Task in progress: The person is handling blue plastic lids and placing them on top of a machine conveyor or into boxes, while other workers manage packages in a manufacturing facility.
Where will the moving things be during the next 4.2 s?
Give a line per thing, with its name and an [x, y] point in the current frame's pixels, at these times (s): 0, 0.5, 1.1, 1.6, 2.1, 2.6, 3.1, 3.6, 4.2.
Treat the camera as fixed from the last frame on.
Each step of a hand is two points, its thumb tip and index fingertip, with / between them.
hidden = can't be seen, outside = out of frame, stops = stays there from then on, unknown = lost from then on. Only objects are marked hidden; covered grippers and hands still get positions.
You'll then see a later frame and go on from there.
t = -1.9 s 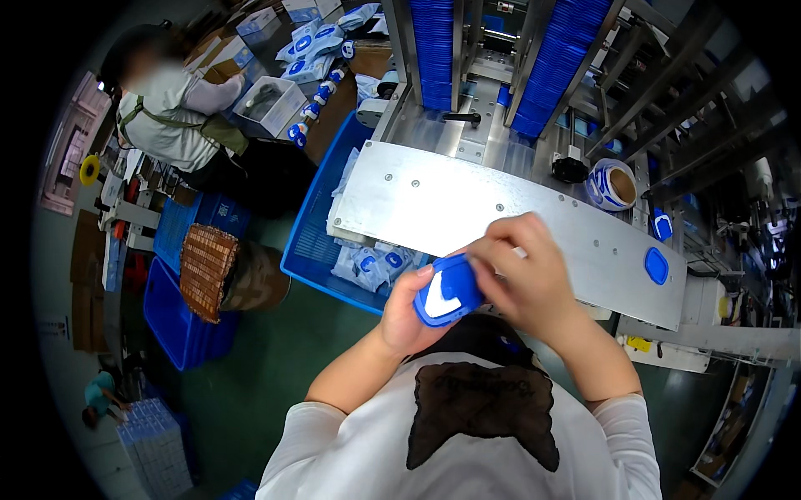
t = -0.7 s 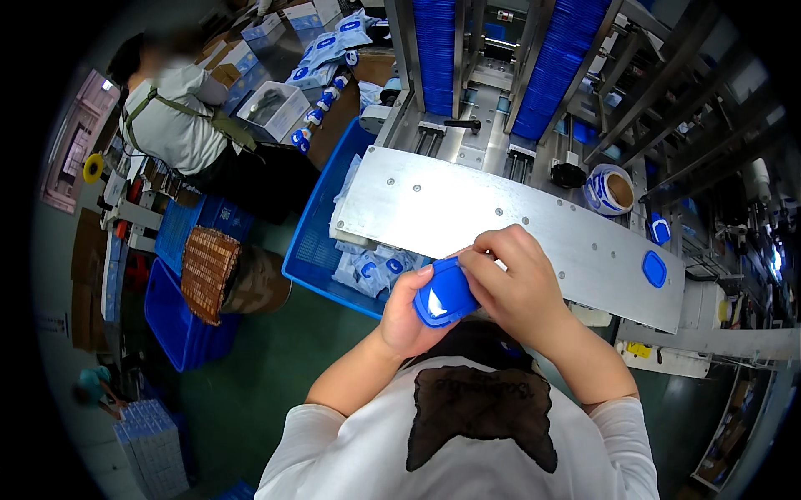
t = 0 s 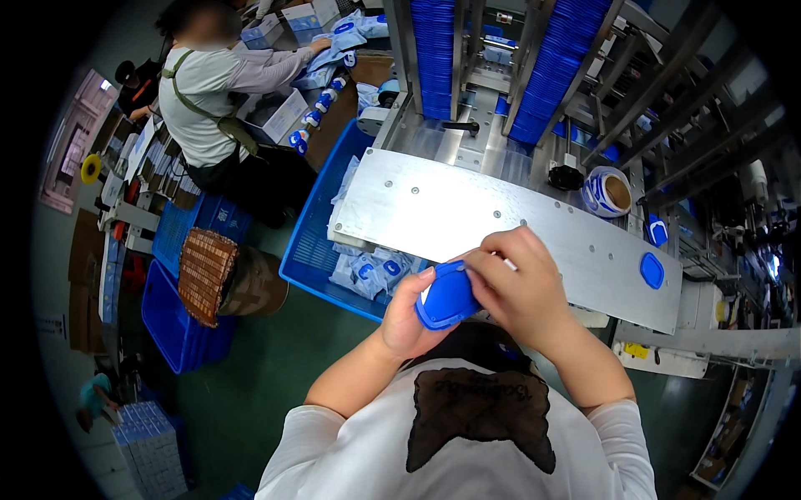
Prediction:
left hand: [427, 269]/[475, 253] [400, 248]/[479, 249] [417, 257]/[479, 256] [427, 264]/[482, 264] [435, 266]/[486, 269] [455, 295]/[480, 256] [462, 310]/[475, 244] [462, 320]/[473, 249] [453, 311]/[477, 254]
right hand: [481, 277]/[478, 262] [491, 268]/[488, 251] [485, 275]/[480, 257] [483, 272]/[477, 256] [494, 262]/[487, 243] [488, 282]/[479, 264] [485, 292]/[478, 277] [482, 298]/[482, 284] [523, 273]/[525, 243]

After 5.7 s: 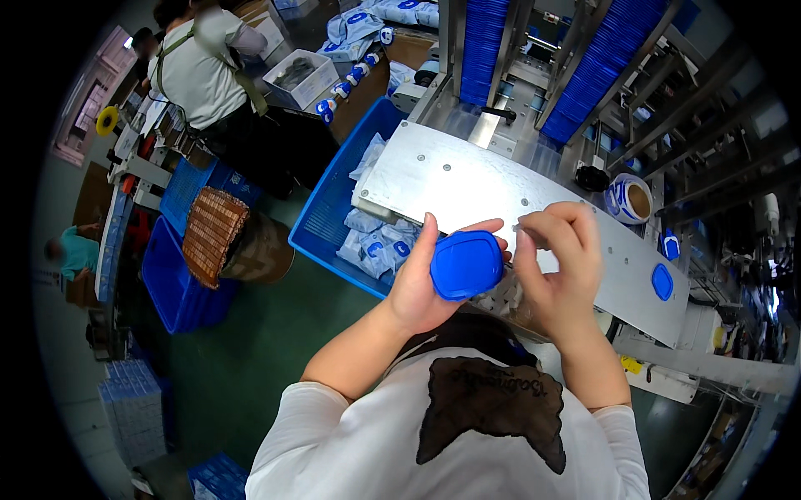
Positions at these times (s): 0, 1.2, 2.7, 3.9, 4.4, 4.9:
blue plastic lid: [467, 265] [467, 263] [454, 221] [444, 184] stops
blue plastic lid: [662, 281] [662, 281] [662, 281] [496, 262] [490, 256] [489, 257]
gray wad of adhesive: [521, 226] [519, 231] [590, 228] [545, 230] [502, 254] [504, 254]
left hand: [426, 213]/[497, 220] [443, 218]/[499, 223] [440, 199]/[470, 184] [485, 200]/[542, 225] [465, 194]/[530, 210] [460, 194]/[530, 209]
right hand: [512, 244]/[513, 228] [507, 258]/[517, 213] [568, 265]/[596, 224] [520, 292]/[561, 224] [491, 292]/[504, 244] [503, 268]/[503, 245]

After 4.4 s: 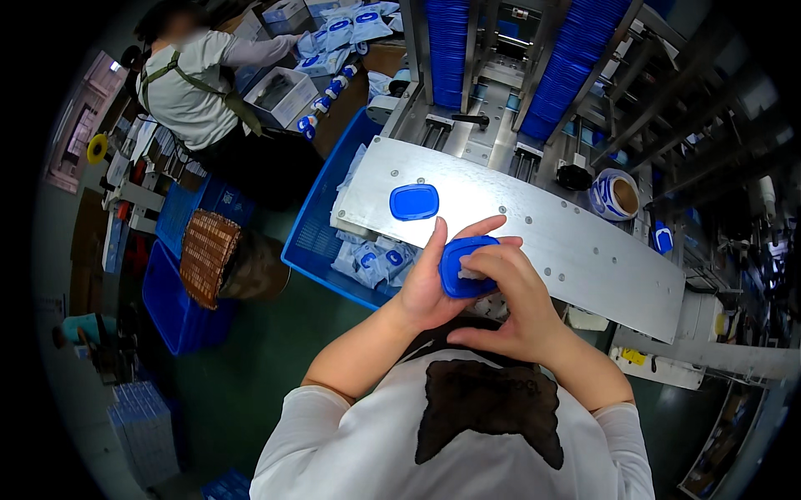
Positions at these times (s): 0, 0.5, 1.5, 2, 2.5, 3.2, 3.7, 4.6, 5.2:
blue plastic lid: [471, 266] [469, 267] [489, 291] [468, 289] [464, 283] [456, 278] [468, 279] stops
left hand: [431, 212]/[503, 220] [426, 213]/[502, 220] [459, 229]/[523, 244] [442, 229]/[507, 240] [438, 229]/[506, 240] [432, 223]/[499, 236] [445, 227]/[504, 238] [440, 226]/[507, 241] [442, 232]/[503, 247]
right hand: [464, 309]/[469, 262] [473, 285]/[470, 263] [518, 261]/[521, 253] [477, 276]/[473, 264] [475, 277]/[471, 267] [463, 281]/[457, 270] [491, 275]/[490, 260] [515, 290]/[490, 277] [464, 294]/[466, 280]

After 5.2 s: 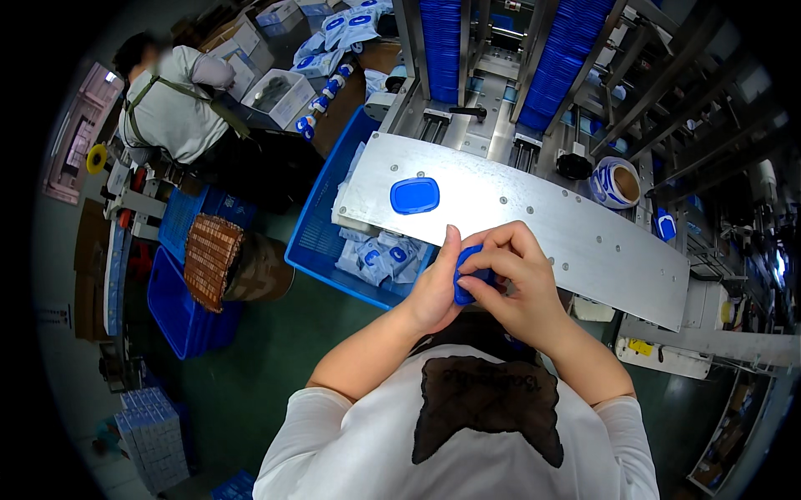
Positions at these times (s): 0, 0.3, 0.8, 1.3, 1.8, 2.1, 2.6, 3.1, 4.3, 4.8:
blue plastic lid: [472, 275] [470, 286] [472, 294] [472, 279] [467, 285] [474, 294] [458, 291] [463, 298] [473, 303] [469, 291]
left hand: [444, 223]/[506, 237] [453, 229]/[504, 245] [461, 235]/[507, 253] [448, 224]/[509, 247] [441, 221]/[508, 255] [432, 229]/[503, 258] [411, 234]/[491, 252] [433, 235]/[499, 269] [446, 245]/[502, 271] [423, 237]/[504, 260]
right hand: [469, 284]/[470, 270] [469, 287]/[474, 275] [469, 291]/[475, 278] [476, 289]/[468, 266] [476, 286]/[471, 274] [478, 275]/[477, 261] [468, 274]/[462, 250] [473, 295]/[462, 265] [476, 272]/[478, 261] [509, 251]/[498, 241]

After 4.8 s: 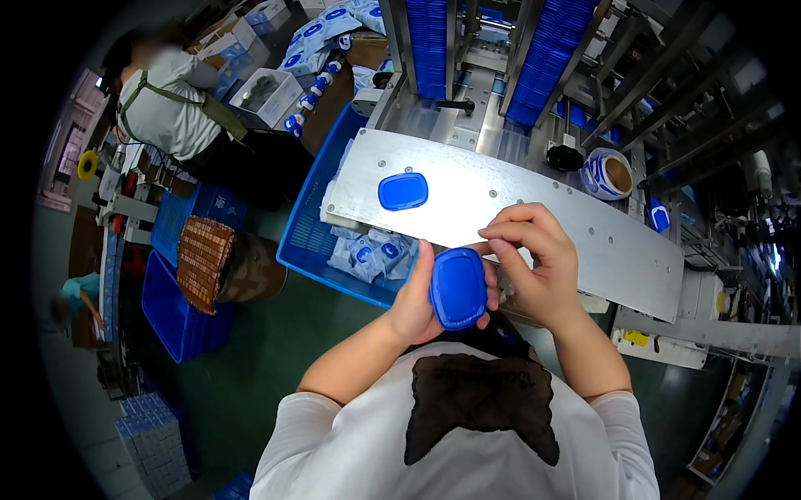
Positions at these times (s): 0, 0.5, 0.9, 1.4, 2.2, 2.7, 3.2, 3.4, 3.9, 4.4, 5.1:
blue plastic lid: [458, 287] [457, 294] [462, 298] [462, 304] [458, 292] [441, 266] [418, 253] [414, 253] [443, 265] [459, 271] [463, 273]
gray wad of adhesive: hidden [519, 251] [476, 265] [500, 273] [487, 257] [478, 247] [515, 241] [529, 239] [535, 234] [517, 186] [520, 203]
left hand: [410, 233]/[494, 255] [408, 238]/[494, 252] [420, 245]/[496, 259] [444, 259]/[496, 266] [455, 271]/[480, 243] [400, 220]/[478, 227] [397, 220]/[428, 213] [380, 211]/[446, 216] [406, 216]/[483, 225] [423, 237]/[487, 213] [450, 271]/[477, 213]
right hand: [498, 246]/[486, 236] [509, 269]/[510, 239] [474, 288]/[473, 268] [491, 278]/[494, 262] [475, 274]/[469, 255] [478, 258]/[478, 240] [471, 304]/[471, 296] [520, 254]/[518, 236] [541, 255]/[516, 213] [482, 262]/[533, 170] [473, 259]/[544, 192]

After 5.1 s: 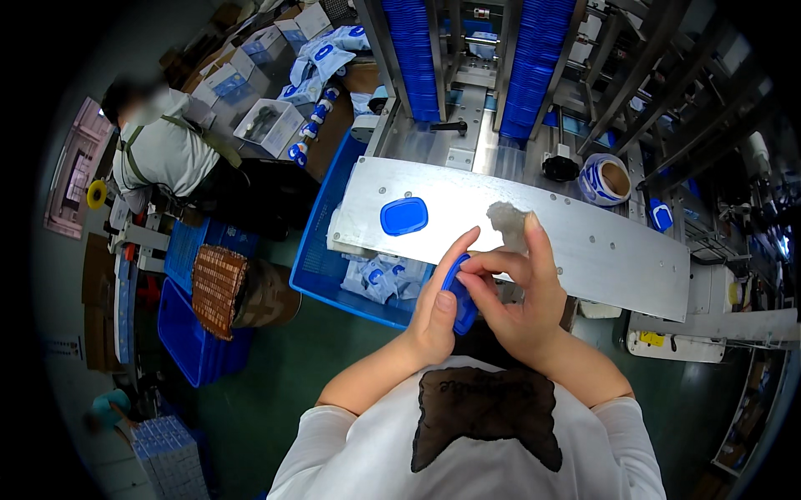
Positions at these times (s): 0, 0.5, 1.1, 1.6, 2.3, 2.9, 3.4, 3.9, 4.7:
gray wad of adhesive: [508, 222] [516, 229] [512, 220] [509, 240] [503, 246] [494, 249] [490, 216] [503, 226] [460, 245]
left hand: [444, 294]/[472, 234] [454, 295]/[475, 227] [465, 308]/[470, 228] [460, 306]/[481, 227] [464, 309]/[476, 236] [467, 321]/[478, 248] [457, 305]/[489, 247] [414, 272]/[473, 231] [451, 284]/[472, 233]
right hand: [469, 279]/[527, 211] [471, 276]/[540, 217] [474, 282]/[532, 208] [474, 275]/[536, 211] [475, 282]/[514, 237] [482, 286]/[506, 237] [479, 293]/[502, 204] [480, 276]/[522, 206] [470, 271]/[475, 245]

